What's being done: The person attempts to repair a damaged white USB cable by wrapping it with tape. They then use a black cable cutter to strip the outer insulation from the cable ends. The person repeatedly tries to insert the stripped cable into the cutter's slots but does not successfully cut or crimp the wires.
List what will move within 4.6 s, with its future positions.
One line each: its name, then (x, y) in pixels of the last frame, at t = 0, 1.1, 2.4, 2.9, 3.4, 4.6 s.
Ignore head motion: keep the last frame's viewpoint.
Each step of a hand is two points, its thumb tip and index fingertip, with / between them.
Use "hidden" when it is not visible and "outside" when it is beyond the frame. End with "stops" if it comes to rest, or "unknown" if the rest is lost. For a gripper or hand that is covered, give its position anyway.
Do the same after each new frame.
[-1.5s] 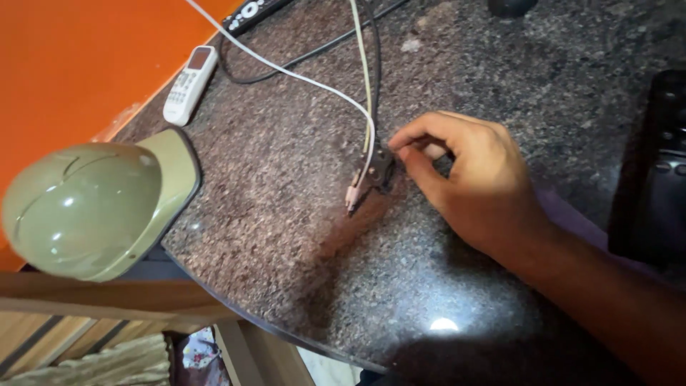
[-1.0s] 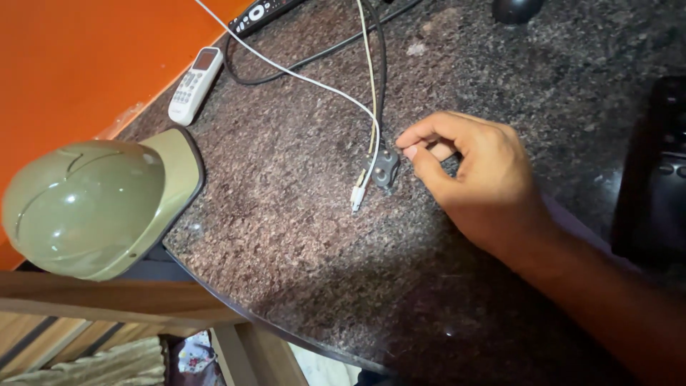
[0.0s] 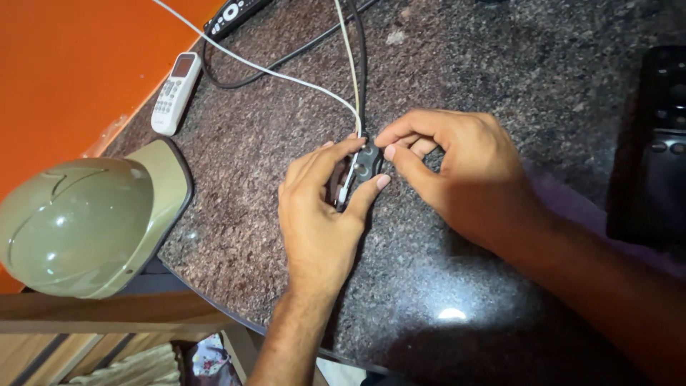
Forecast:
black three-pin power plug with cord: (368, 163) (320, 140) (353, 155) (381, 156) (385, 158) (387, 155)
white USB cable: (300, 81) (288, 76) (308, 85) (320, 85) (326, 88) (326, 88)
left hand: (384, 183)/(360, 144) (330, 149)/(315, 130) (362, 162)/(342, 141) (383, 169)/(350, 121) (370, 166)/(355, 138) (369, 163)/(369, 138)
right hand: (390, 153)/(384, 143) (386, 157)/(378, 145) (365, 211)/(360, 142) (381, 184)/(369, 131) (386, 177)/(374, 131) (383, 181)/(374, 127)

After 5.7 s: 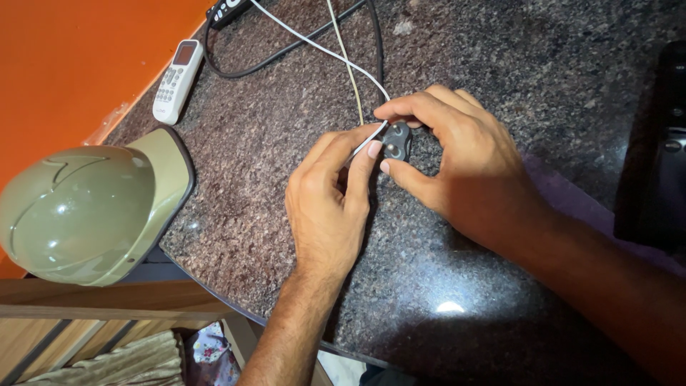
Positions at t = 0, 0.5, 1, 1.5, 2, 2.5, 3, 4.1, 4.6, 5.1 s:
black three-pin power plug with cord: (397, 140) (397, 141) (432, 114) (430, 127) (433, 130) (429, 131) (432, 131) (427, 126) hidden hidden
white USB cable: (343, 60) (344, 61) (356, 54) (363, 24) (364, 27) (359, 19) (374, 2) (357, 50) (382, 37) (373, 48)
beige USB cable: (348, 66) (348, 66) (348, 66) (375, 33) (381, 28) (372, 26) (395, 7) (375, 20) (376, 35) (419, 15)
left hand: (376, 145)/(377, 128) (374, 145)/(375, 126) (383, 156)/(349, 94) (369, 137)/(343, 78) (371, 154)/(346, 97) (369, 142)/(353, 87) (409, 123)/(383, 54) (452, 136)/(451, 108) (446, 99)/(434, 73) (466, 107)/(470, 93)
right hand: (390, 168)/(383, 113) (390, 167)/(384, 112) (418, 129)/(425, 69) (416, 146)/(407, 89) (420, 151)/(414, 104) (420, 152)/(413, 104) (412, 144)/(421, 113) (417, 148)/(420, 114) (423, 141)/(427, 38) (444, 124)/(439, 110)

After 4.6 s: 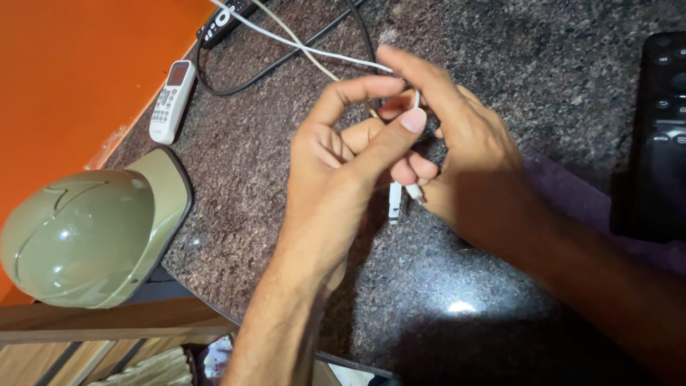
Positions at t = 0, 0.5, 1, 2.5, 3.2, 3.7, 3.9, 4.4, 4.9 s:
black three-pin power plug with cord: hidden hidden hidden (368, 160) (368, 160) (368, 160) (368, 160) (394, 153) (392, 152)
white USB cable: (343, 58) (331, 71) (310, 85) (310, 82) (316, 56) (324, 37) (340, 37) (360, 11) (344, 54)
beige USB cable: (320, 68) (352, 53) (332, 52) (292, 75) (330, 70) (343, 48) (365, 53) (410, 24) (366, 61)
left hand: (410, 116)/(401, 88) (426, 126)/(435, 107) (373, 102)/(400, 138) (337, 104)/(365, 126) (364, 117)/(374, 129) (372, 111)/(389, 104) (379, 109)/(388, 144) (426, 164)/(400, 127) (422, 159)/(396, 129)
right hand: (396, 155)/(388, 55) (415, 137)/(412, 122) (398, 141)/(393, 163) (377, 165)/(357, 155) (358, 201)/(372, 156) (379, 153)/(384, 133) (398, 134)/(397, 119) (420, 109)/(427, 67) (418, 105)/(405, 79)

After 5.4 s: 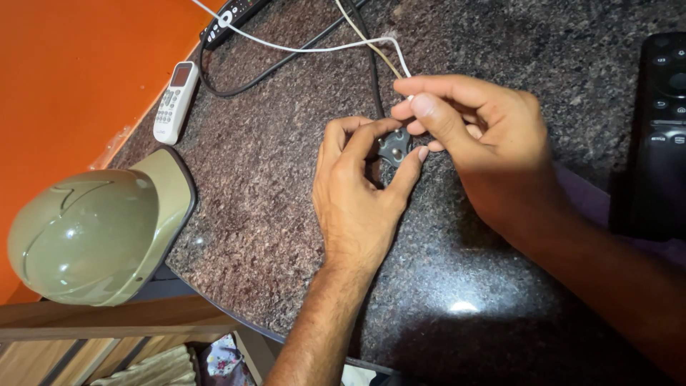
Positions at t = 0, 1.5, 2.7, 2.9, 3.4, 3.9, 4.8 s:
beige USB cable: (377, 51) (427, 54) (401, 43) stops
right hand: (416, 104)/(400, 86) (402, 133)/(410, 129) (404, 128)/(405, 122) stops

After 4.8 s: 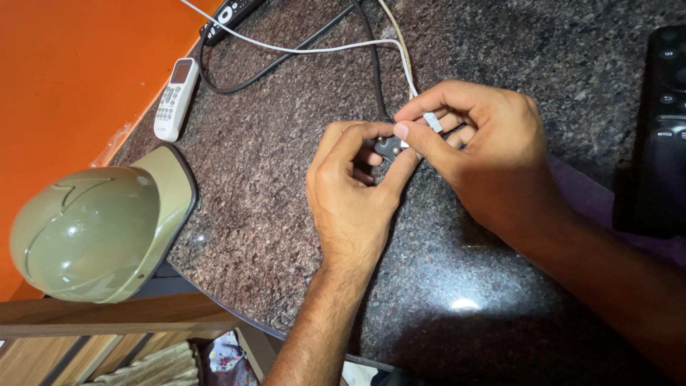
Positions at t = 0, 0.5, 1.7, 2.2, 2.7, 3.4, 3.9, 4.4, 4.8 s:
black three-pin power plug with cord: (388, 147) (388, 146) (384, 149) (385, 149) (384, 150) (389, 149) (388, 149) (378, 150) (349, 156)
beige USB cable: (401, 39) (400, 39) (407, 43) (408, 44) (407, 43) (409, 44) (402, 42) (408, 54) (415, 52)
left hand: (418, 148)/(397, 130) (418, 148)/(397, 130) (418, 151)/(393, 131) (418, 151)/(393, 131) (418, 153)/(394, 132) (426, 160)/(397, 131) (419, 154)/(395, 133) (400, 144)/(389, 132) (395, 144)/(390, 129)
right hand: (405, 126)/(406, 121) (405, 126)/(406, 121) (396, 133)/(402, 126) (395, 134)/(403, 127) (394, 135)/(402, 128) (399, 130)/(406, 127) (397, 130)/(398, 124) (394, 127)/(397, 123) (410, 126)/(396, 114)

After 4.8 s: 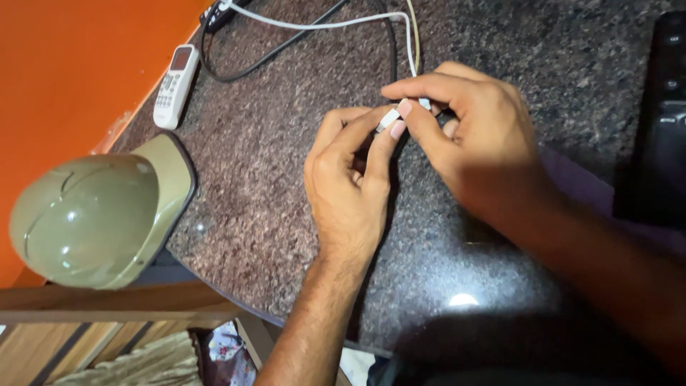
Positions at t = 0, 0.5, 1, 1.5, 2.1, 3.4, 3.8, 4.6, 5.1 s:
black three-pin power plug with cord: (350, 143) (316, 153) (321, 178) (318, 178) (339, 180) (319, 185) (291, 172) (358, 174) (358, 174)
white USB cable: (364, 19) (410, 67) (351, 42) (336, 35) (346, 42) (300, 58) (387, 72) (298, 40) (298, 40)
beige USB cable: (416, 32) (412, 104) (397, 76) (394, 17) (405, 9) (288, 107) (367, 124) (318, 67) (318, 67)
left hand: (396, 129)/(390, 113) (326, 150)/(296, 119) (348, 159)/(313, 139) (358, 159)/(307, 135) (376, 200)/(294, 121) (348, 181)/(321, 151) (314, 159)/(286, 142) (332, 168)/(327, 149) (280, 68)/(275, 44)
right hand: (411, 110)/(396, 98) (394, 117)/(391, 107) (377, 126)/(381, 117) (386, 145)/(395, 130) (411, 102)/(407, 87) (374, 115)/(385, 106) (385, 134)/(384, 123) (413, 135)/(405, 114) (436, 105)/(430, 88)

